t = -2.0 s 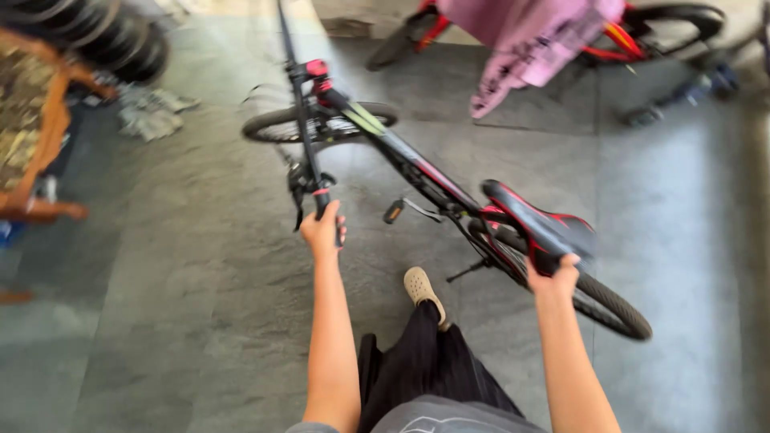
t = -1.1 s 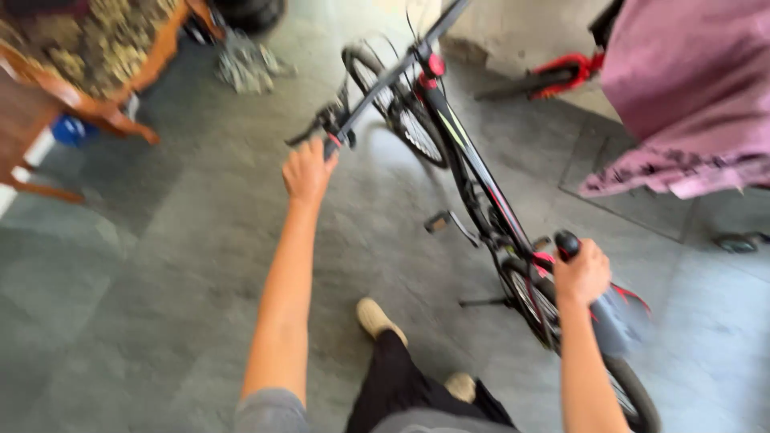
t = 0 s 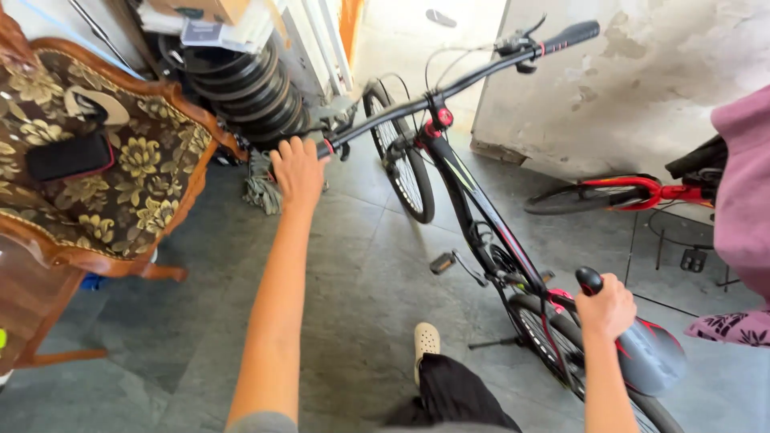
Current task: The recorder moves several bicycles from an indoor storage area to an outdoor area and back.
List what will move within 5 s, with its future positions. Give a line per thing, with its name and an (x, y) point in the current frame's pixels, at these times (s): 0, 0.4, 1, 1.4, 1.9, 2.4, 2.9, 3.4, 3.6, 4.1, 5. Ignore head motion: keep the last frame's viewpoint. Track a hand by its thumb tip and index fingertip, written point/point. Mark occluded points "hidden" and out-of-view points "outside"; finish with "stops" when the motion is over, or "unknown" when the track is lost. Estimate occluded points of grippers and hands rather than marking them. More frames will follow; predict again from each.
black and red mountain bike: (491, 229) (444, 158) (390, 86) (387, 51) (382, 16) outside outside outside outside stops
left hand: (327, 156)/(311, 148) (295, 106)/(277, 97) outside outside outside outside outside outside outside outside outside
right hand: (589, 285)/(597, 284) (533, 223)/(542, 218) (472, 157)/(478, 150) (452, 119)/(460, 109) (446, 81)/(451, 81) (443, 58)/(451, 52) (459, 47)/(464, 45) (462, 36)/(467, 32) (453, 30)/(459, 26) (433, 13)/(440, 3) outside/(429, 3)

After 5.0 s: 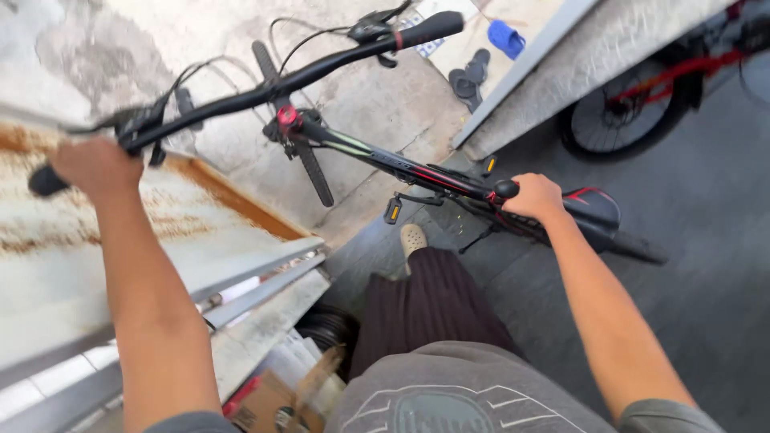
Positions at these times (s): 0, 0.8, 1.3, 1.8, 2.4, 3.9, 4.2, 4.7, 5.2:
black and red mountain bike: (415, 177) (399, 179) (385, 139) (365, 116) (330, 74) outside outside outside outside
left hand: (128, 158)/(99, 158) (120, 97)/(99, 99) (111, 41)/(98, 37) outside outside outside outside outside outside
right hand: (503, 203)/(508, 189) (483, 206)/(486, 193) (481, 181)/(488, 174) (458, 161)/(464, 149) (428, 135)/(444, 132) (353, 9)/(367, 9) outside outside outside

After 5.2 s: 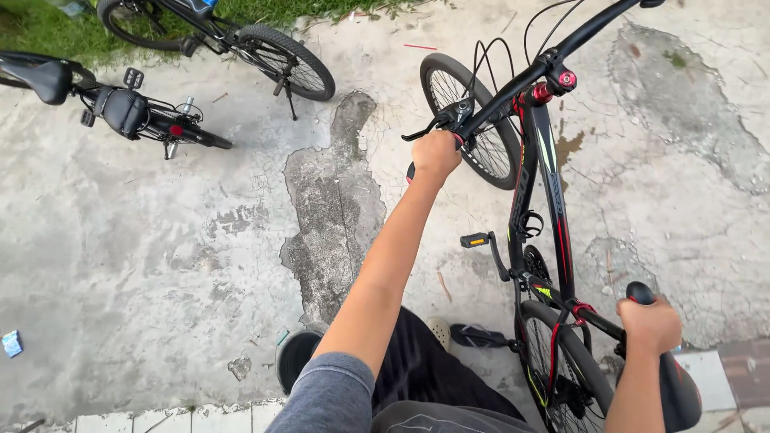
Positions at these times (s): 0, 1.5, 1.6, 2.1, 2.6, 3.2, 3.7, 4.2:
black and red mountain bike: (551, 219) outside outside outside outside outside outside outside
left hand: (452, 151)/(446, 147) outside outside outside outside outside outside outside
right hand: (625, 308)/(644, 306) outside outside outside outside outside outside outside

